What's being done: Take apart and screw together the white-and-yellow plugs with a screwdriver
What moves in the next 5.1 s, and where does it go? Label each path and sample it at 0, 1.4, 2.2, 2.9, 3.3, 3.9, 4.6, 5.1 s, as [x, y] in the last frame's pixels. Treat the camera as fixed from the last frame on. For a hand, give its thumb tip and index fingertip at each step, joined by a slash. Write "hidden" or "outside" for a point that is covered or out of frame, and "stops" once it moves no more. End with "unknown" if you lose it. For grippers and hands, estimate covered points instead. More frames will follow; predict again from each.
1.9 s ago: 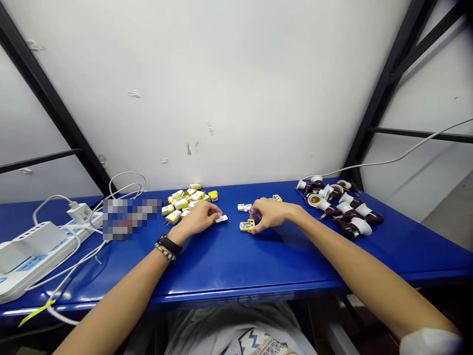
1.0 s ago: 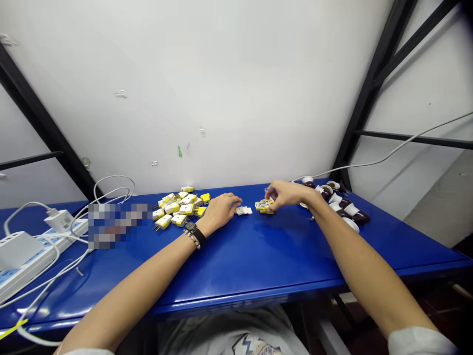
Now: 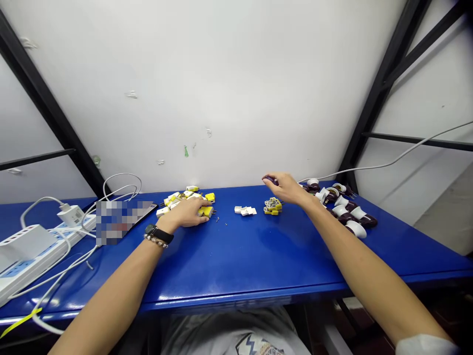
small dark red screwdriver: [271, 180] [260, 186] [243, 207] [244, 207] [243, 206] [243, 207] [240, 210] [240, 210]
white-and-yellow plug: [206, 211] [246, 241] [243, 227] [243, 228] stops
left hand: [207, 217]/[213, 205] [236, 240]/[257, 237] [242, 232]/[238, 227] [242, 220]/[243, 226] [243, 220]/[243, 225] [245, 217]/[245, 220] [248, 221]/[244, 219] [248, 221]/[242, 224]
right hand: [264, 180]/[262, 184] [253, 177]/[251, 179] [237, 196]/[241, 203] [238, 197]/[239, 206] [237, 195]/[237, 203] [237, 196]/[231, 199] [234, 199]/[232, 205] [234, 201]/[229, 200]

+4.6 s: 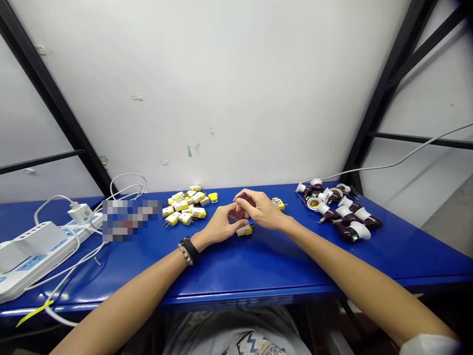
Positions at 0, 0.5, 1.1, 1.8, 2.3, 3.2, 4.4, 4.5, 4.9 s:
small dark red screwdriver: [242, 209] [243, 210] [242, 208] [248, 210] [249, 214] [251, 213] [254, 210] [262, 193] [278, 192]
white-and-yellow plug: [245, 230] [243, 230] [244, 230] [242, 229] [242, 229] [248, 229] [251, 223] [258, 202] [274, 201]
white plug cover: hidden hidden hidden hidden [241, 224] [227, 209] [246, 212] stops
left hand: [250, 220]/[246, 219] [250, 221]/[244, 224] [249, 222]/[241, 219] [243, 232]/[244, 226] [239, 227]/[242, 223] [226, 204]/[228, 208] [230, 224]/[228, 211] [231, 223]/[228, 211] [231, 225]/[228, 215]
right hand: [237, 199]/[234, 204] [236, 200]/[231, 199] [235, 201]/[232, 203] [242, 227]/[248, 221] [247, 236]/[250, 226] [247, 234]/[251, 222] [254, 230]/[256, 220] [260, 212]/[261, 205] [275, 209]/[276, 200]

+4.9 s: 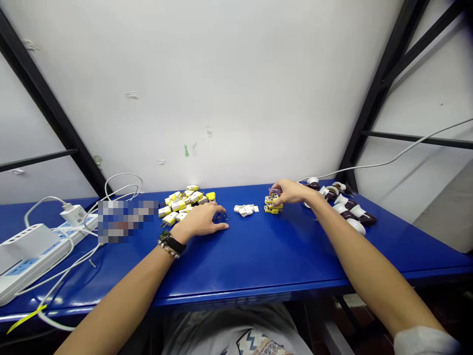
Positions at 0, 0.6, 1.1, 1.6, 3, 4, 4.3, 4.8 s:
small dark red screwdriver: [276, 190] [276, 188] [274, 187] [268, 186] [268, 195] [262, 181] [253, 196] [242, 208]
white-and-yellow plug: [272, 200] [271, 198] [271, 199] [260, 204] [260, 203] [264, 199] hidden hidden
white-and-yellow plug: hidden hidden [198, 212] hidden [244, 238] [243, 236] [239, 228] [239, 227]
left hand: [229, 225]/[226, 214] [226, 217]/[226, 218] [204, 206]/[201, 206] unknown
right hand: [273, 207]/[274, 199] [270, 205]/[271, 195] [264, 199]/[268, 191] [259, 192]/[265, 193] [260, 205]/[266, 199] [253, 180]/[258, 192] [243, 186]/[247, 193] [235, 198]/[237, 203]

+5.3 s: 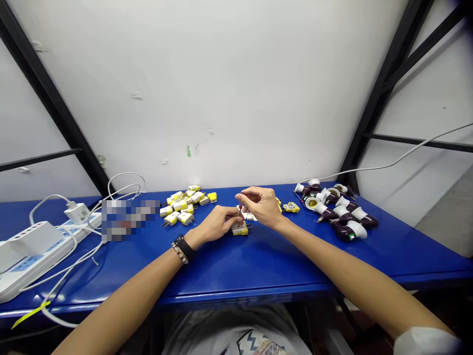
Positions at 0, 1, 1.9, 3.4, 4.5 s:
small dark red screwdriver: [243, 207] [242, 206] [241, 209] [248, 203] [278, 206]
white-and-yellow plug: [239, 229] [240, 229] [238, 230] [236, 230] [274, 220]
left hand: [242, 218]/[243, 226] [245, 218]/[241, 219] [246, 221]/[243, 222] [222, 207]/[225, 207] [233, 206]/[236, 200]
right hand: [236, 197]/[238, 201] [234, 197]/[233, 199] [234, 200]/[231, 196] [239, 208]/[241, 209] [281, 230]/[280, 217]

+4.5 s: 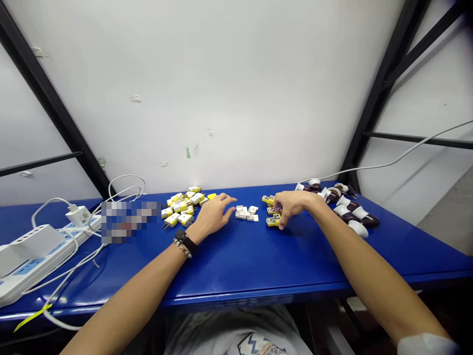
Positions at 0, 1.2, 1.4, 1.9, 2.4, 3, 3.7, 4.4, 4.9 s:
small dark red screwdriver: [278, 206] [264, 198] [260, 193] [255, 195] [253, 201] [244, 210] stops
white-and-yellow plug: [211, 196] [213, 201] [222, 204] [244, 239] [245, 235] [242, 229] stops
left hand: [232, 207]/[236, 200] [217, 202]/[216, 198] [223, 197]/[227, 204] [243, 226]/[243, 233] [243, 239]/[238, 233] [240, 233]/[237, 226] [237, 222]/[241, 227] [241, 222]/[245, 228] [243, 223]/[246, 228]
right hand: [281, 230]/[280, 217] [255, 204]/[261, 205] [249, 194]/[254, 202] [245, 192]/[248, 201] [243, 186]/[248, 193] [237, 197]/[240, 204] stops

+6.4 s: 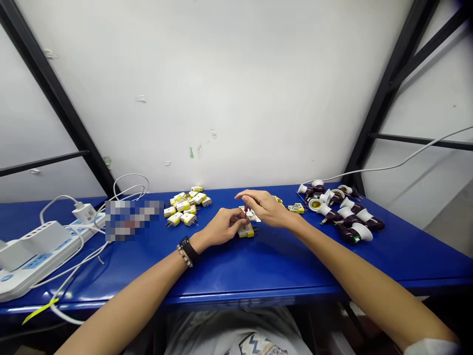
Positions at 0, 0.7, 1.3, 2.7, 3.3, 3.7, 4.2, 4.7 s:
small dark red screwdriver: [247, 208] [246, 208] [248, 203] [252, 194] [256, 194] [250, 216] [257, 213] hidden
left hand: [246, 222]/[247, 225] [250, 220]/[248, 220] [248, 218]/[246, 217] [242, 221]/[242, 221] [220, 219]/[224, 217] [237, 226]/[236, 222] [238, 216]/[239, 210] [221, 202]/[226, 196]
right hand: [242, 198]/[236, 202] [241, 199]/[242, 208] [238, 205]/[239, 202] [245, 189]/[248, 195] [246, 191]/[254, 201] [243, 232]/[253, 228] [256, 232]/[262, 222] unknown

